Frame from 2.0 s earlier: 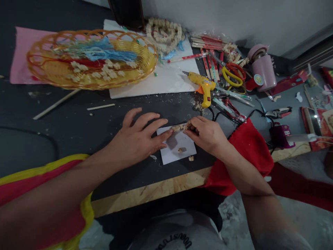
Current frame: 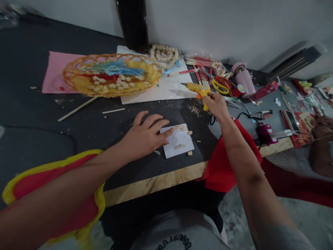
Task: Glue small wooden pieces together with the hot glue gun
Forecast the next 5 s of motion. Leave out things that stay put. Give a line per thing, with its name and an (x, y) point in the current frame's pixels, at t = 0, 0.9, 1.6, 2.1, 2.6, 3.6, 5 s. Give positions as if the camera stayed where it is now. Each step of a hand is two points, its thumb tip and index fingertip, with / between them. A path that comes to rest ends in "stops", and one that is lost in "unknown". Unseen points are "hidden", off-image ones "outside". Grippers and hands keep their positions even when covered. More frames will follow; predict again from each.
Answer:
yellow hot glue gun: (201, 92) (210, 127) (209, 126) (209, 126) (208, 128) (211, 113) (208, 123)
right hand: (204, 97)/(205, 102) (210, 132)/(207, 139) (209, 133)/(207, 136) (208, 134)/(207, 137) (209, 135)/(206, 138) (212, 114)/(208, 124) (210, 126)/(207, 134)

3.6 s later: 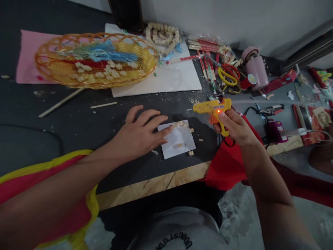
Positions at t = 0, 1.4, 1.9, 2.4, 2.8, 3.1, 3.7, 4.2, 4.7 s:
yellow hot glue gun: (216, 109) (212, 121) (216, 87) (198, 78) stops
small wooden piece: (192, 130) (192, 130) (192, 130) (192, 130) (188, 125) (188, 121) stops
right hand: (218, 111)/(212, 121) (214, 125)/(210, 132) (220, 82)/(214, 97) (207, 78)/(207, 84) (185, 128)/(187, 124) (188, 125)/(187, 125) (186, 124)/(184, 124) (184, 125)/(185, 125) (187, 125)/(186, 126)

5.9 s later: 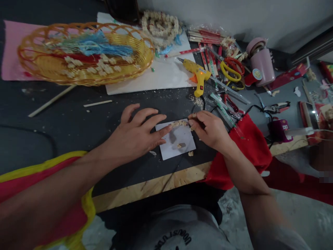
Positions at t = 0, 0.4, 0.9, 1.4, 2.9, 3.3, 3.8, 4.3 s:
small wooden piece: (191, 123) (192, 129) (191, 125) (187, 123) (185, 121) (183, 122) (189, 127) (189, 127)
right hand: (191, 122)/(189, 123) (193, 131)/(192, 127) (193, 127)/(193, 127) (187, 127)/(188, 127) (185, 129)/(180, 124) (182, 132)/(177, 123) (193, 115)/(179, 112) (186, 111)/(185, 115)

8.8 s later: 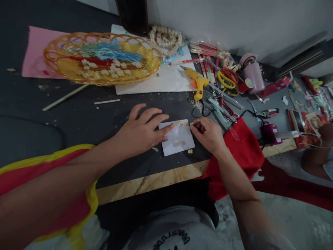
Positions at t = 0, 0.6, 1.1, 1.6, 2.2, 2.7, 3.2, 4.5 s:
right hand: (192, 127)/(193, 126) (187, 124)/(185, 126) (186, 124)/(184, 126) (186, 125)/(184, 124) (187, 125)/(184, 123) (195, 125)/(193, 124) (191, 127)/(188, 123) (186, 125)/(186, 126)

